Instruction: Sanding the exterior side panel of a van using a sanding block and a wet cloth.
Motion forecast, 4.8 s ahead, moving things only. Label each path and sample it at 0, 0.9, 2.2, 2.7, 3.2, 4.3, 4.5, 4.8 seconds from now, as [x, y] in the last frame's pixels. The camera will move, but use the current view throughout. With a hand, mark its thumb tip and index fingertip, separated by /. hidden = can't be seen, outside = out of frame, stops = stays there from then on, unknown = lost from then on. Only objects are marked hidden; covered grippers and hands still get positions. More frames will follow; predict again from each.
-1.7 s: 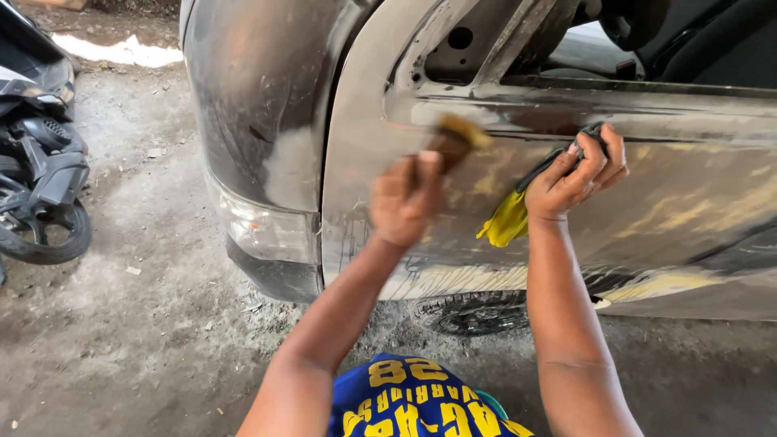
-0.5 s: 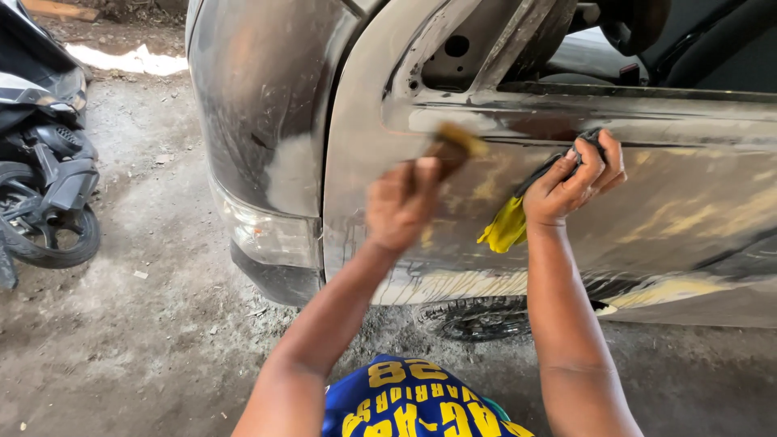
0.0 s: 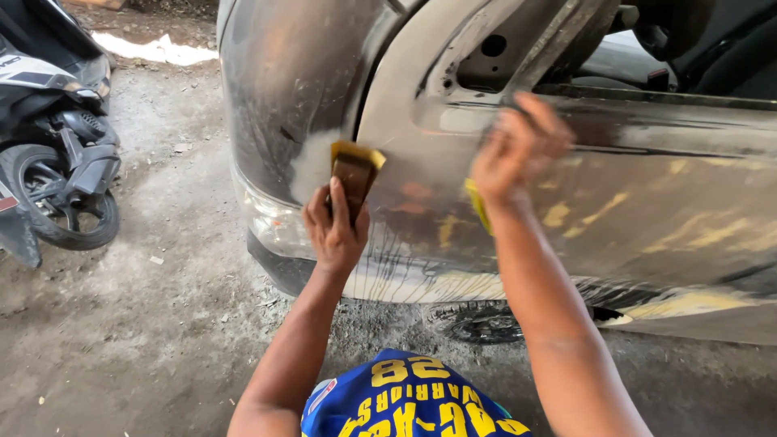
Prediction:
brown sanding block with yellow sandpaper: [351, 182] [345, 201] [405, 63] [399, 136] [390, 176] [403, 196] [468, 158] [414, 207]
yellow and grey cloth: [481, 194] [448, 149] [462, 176] [466, 176] [457, 174] [482, 182] [495, 189] [575, 175]
left hand: [365, 203]/[336, 179] [366, 222]/[324, 198] [413, 119]/[386, 72] [399, 169]/[382, 135] [388, 198]/[372, 167] [393, 215]/[399, 192] [445, 185]/[462, 152] [399, 219]/[421, 193]
right hand: [503, 121]/[506, 112] [371, 128]/[358, 111] [479, 173]/[475, 154] [475, 174]/[484, 148] [465, 172]/[474, 144] [495, 179]/[508, 153] [507, 180]/[532, 156] [590, 170]/[634, 149]

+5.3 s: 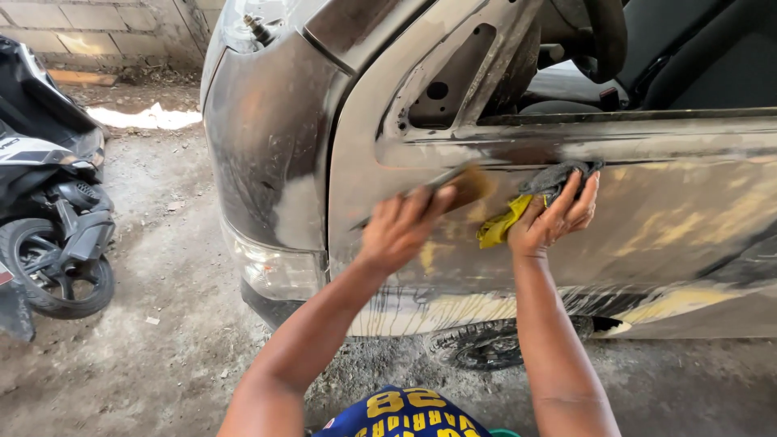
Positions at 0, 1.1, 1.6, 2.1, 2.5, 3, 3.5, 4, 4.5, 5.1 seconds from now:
brown sanding block with yellow sandpaper: [439, 198] [384, 133] [413, 158] [403, 246] [407, 228] [406, 196] [388, 277] [387, 264] [363, 281] [349, 253]
yellow and grey cloth: [532, 198] [494, 207] [492, 209] [492, 206] [489, 206] [486, 208] [308, 126] [360, 156] [384, 233] [395, 195]
left hand: [417, 219]/[444, 189] [388, 174]/[371, 142] [402, 190]/[411, 160] [400, 260]/[426, 248] [397, 238]/[422, 216] [391, 219]/[412, 195] [375, 295]/[394, 274] [377, 284]/[388, 259] [362, 306]/[351, 277] [363, 274]/[332, 251]
right hand: [540, 193]/[579, 172] [499, 206]/[530, 184] [497, 205]/[526, 182] [494, 205]/[525, 183] [495, 204]/[522, 183] [496, 201]/[516, 178] [329, 140]/[313, 127] [352, 140]/[359, 134] [379, 218]/[360, 208] [385, 161]/[352, 103]

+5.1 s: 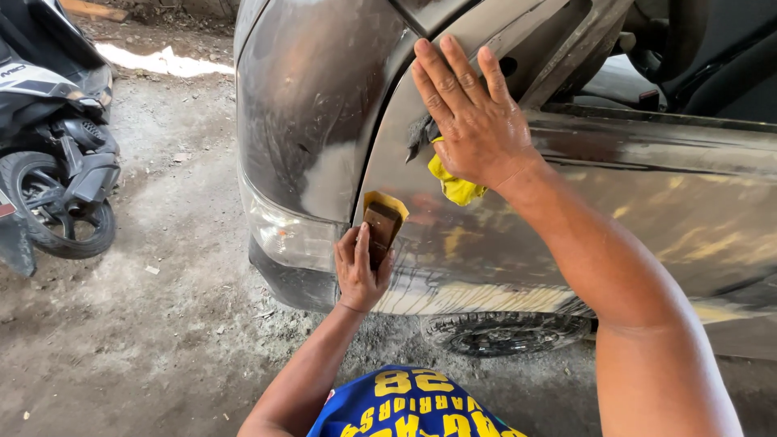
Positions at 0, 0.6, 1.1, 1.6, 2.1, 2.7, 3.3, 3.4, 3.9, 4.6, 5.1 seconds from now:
brown sanding block with yellow sandpaper: [380, 228] [372, 229] [375, 213] [393, 180] [397, 197] [391, 189] [416, 176] [408, 220] [462, 180] [453, 213] [473, 156]
yellow and grey cloth: [447, 172] [434, 197] [448, 246] [463, 196] [460, 197] [458, 198] [463, 197] [466, 198] [548, 193] [564, 197] [562, 197]
left hand: [390, 251]/[364, 224] [387, 251]/[358, 225] [387, 233]/[359, 209] [404, 201]/[381, 179] [398, 215]/[384, 192] [397, 204]/[378, 179] [408, 199]/[403, 172] [401, 237]/[401, 214] [439, 194]/[463, 173] [441, 220]/[475, 207] [451, 182]/[498, 160]
right hand: [437, 134]/[420, 64] [421, 171]/[388, 122] [438, 248]/[415, 227] [457, 187]/[472, 150] [452, 189]/[474, 154] [450, 189]/[472, 154] [470, 188]/[476, 158] [484, 185]/[482, 159] [572, 178]/[601, 154] [589, 179]/[622, 160] [590, 183]/[621, 160]

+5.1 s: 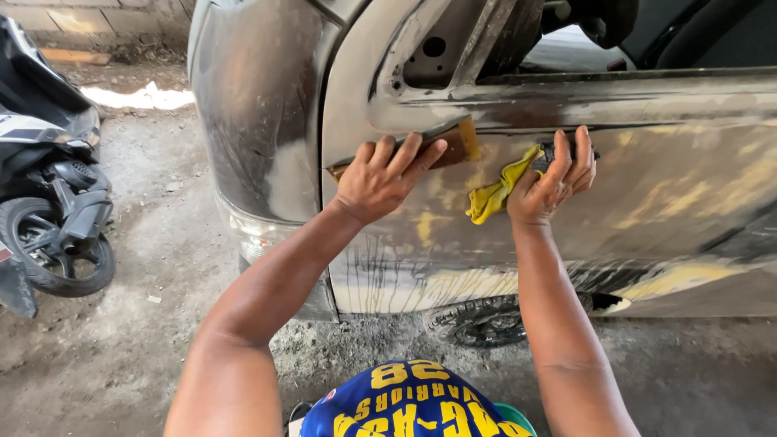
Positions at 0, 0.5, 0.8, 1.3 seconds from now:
brown sanding block with yellow sandpaper: [419, 149] [380, 235] [413, 176] [407, 154]
left hand: [405, 177]/[441, 149] [389, 254]/[419, 243] [397, 197]/[429, 176] [395, 180]/[426, 158]

